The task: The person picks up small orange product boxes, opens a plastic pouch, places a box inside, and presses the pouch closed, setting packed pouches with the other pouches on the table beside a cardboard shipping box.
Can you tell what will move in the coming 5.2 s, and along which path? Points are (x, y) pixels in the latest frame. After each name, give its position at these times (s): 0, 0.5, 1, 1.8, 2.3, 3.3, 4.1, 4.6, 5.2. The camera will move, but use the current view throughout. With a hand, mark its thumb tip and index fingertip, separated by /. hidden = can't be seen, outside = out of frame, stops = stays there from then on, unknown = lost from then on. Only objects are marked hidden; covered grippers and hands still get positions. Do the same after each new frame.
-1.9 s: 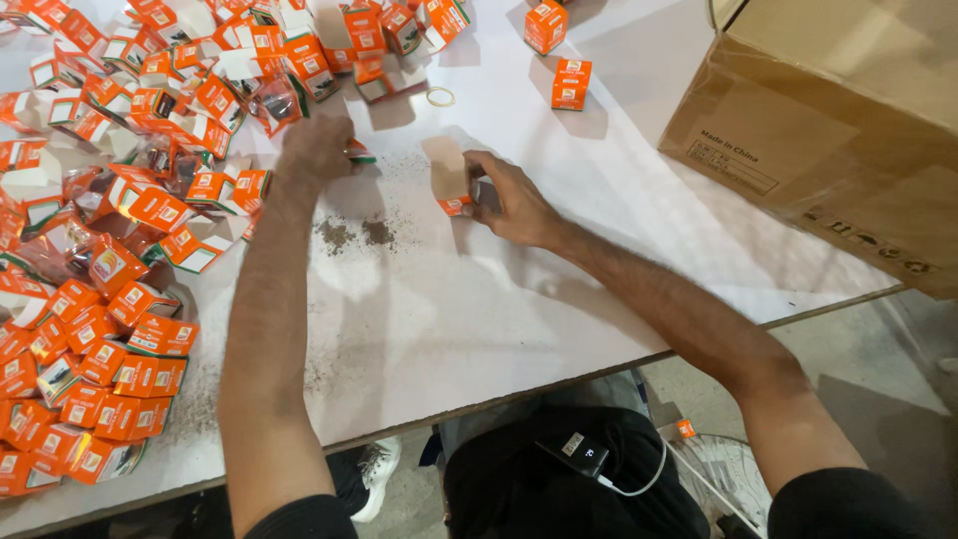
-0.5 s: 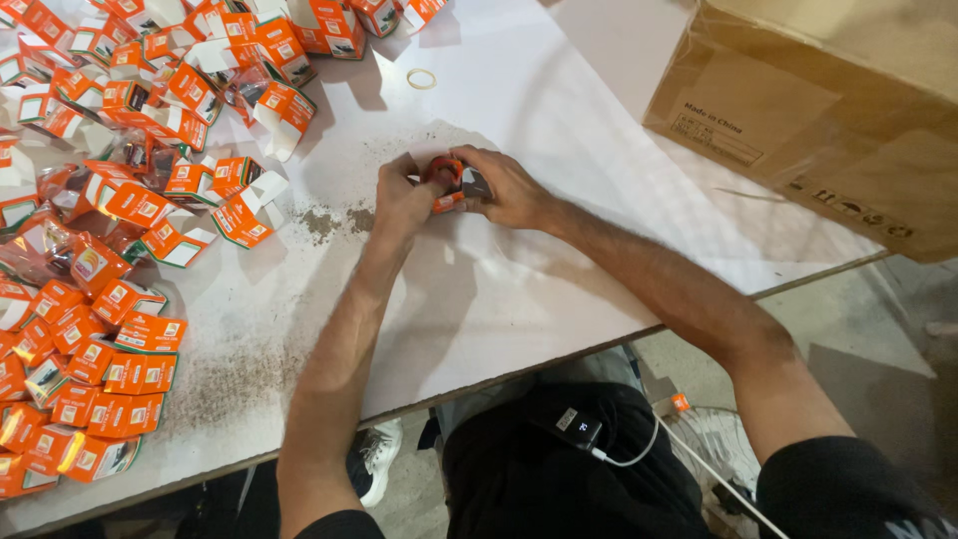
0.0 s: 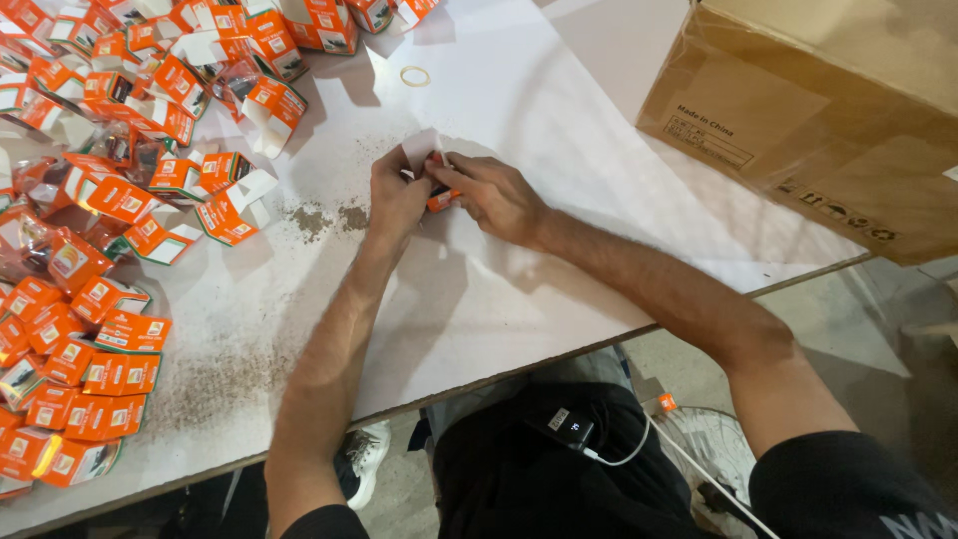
small orange product box: (439, 186) (433, 189) (450, 187) (432, 178) (506, 52) stops
small orange product box: (274, 109) (274, 109) (274, 109) (274, 109) (453, 155) (449, 175) (446, 182) stops
left hand: (434, 163)/(438, 155) (428, 173)/(434, 158) (435, 199)/(435, 183) (388, 174)/(374, 143) (416, 164)/(429, 131) (449, 192)/(436, 162) (422, 168)/(422, 161) (419, 165)/(423, 165) (437, 200)/(438, 172)
right hand: (465, 199)/(431, 160) (458, 207)/(430, 165) (441, 210)/(455, 159) (465, 183)/(449, 172) (435, 179)/(450, 115) (439, 215)/(444, 168) (451, 210)/(455, 151) (457, 204)/(442, 170) (446, 206)/(457, 158)

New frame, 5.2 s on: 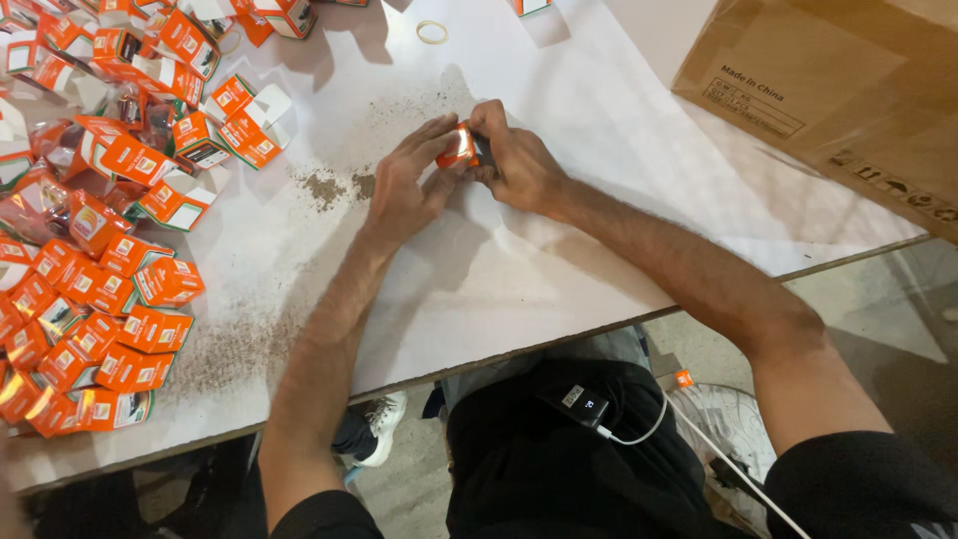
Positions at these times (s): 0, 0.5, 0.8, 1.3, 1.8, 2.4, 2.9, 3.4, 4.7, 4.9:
small orange product box: (464, 148) (470, 149) (484, 92) hidden hidden hidden hidden outside stops
small orange product box: (251, 135) (251, 135) (251, 135) (409, 135) (409, 147) (424, 159) (467, 156) (446, 168) (440, 162) (485, 74)
small orange product box: (229, 99) (229, 99) (229, 99) (389, 105) (370, 81) stops
small orange and green plastic pouch: hidden hidden hidden hidden hidden (350, 127) (448, 158) (436, 162) hidden hidden
left hand: (455, 166)/(456, 136) (449, 171)/(463, 148) (410, 165)/(386, 117) (416, 152)/(400, 121) (163, 99)/(158, 87) (351, 150)/(338, 127) (446, 177)/(441, 149) (432, 149)/(420, 138) (434, 197)/(442, 172) (395, 146)/(365, 109)
right hand: (465, 173)/(477, 121) (461, 176)/(469, 124) (499, 128)/(486, 64) (445, 171)/(450, 90) (438, 170)/(435, 124) (448, 191)/(433, 140) (457, 197)/(441, 144) (455, 193)/(452, 140) (463, 188)/(438, 174) (488, 124)/(474, 78)

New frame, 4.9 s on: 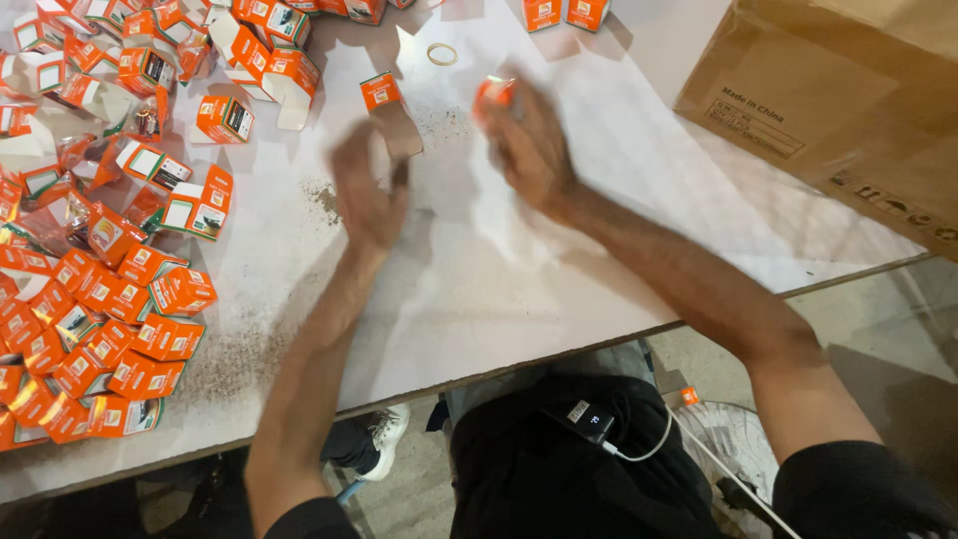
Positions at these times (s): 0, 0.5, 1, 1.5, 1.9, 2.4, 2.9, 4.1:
small orange product box: (383, 99) (469, 161) (438, 172) (472, 187) (466, 188) (452, 188) (459, 183) (590, 4)
small orange product box: (290, 79) (290, 79) (290, 79) (290, 79) (290, 79) (290, 79) (290, 79) (341, 73)
small orange and green plastic pouch: hidden hidden (221, 138) (442, 166) (450, 181) hidden hidden hidden
left hand: (405, 163)/(377, 128) (318, 121)/(304, 74) (231, 128)/(208, 113) (448, 194)/(441, 191) (440, 188)/(438, 173) (435, 173)/(442, 160) (440, 172)/(443, 157) (370, 97)/(344, 75)
right hand: (495, 142)/(483, 99) (466, 186)/(467, 128) (459, 208)/(448, 160) (462, 214)/(453, 167) (462, 219)/(452, 165) (471, 203)/(447, 169) (458, 204)/(466, 165) (467, 159)/(473, 99)

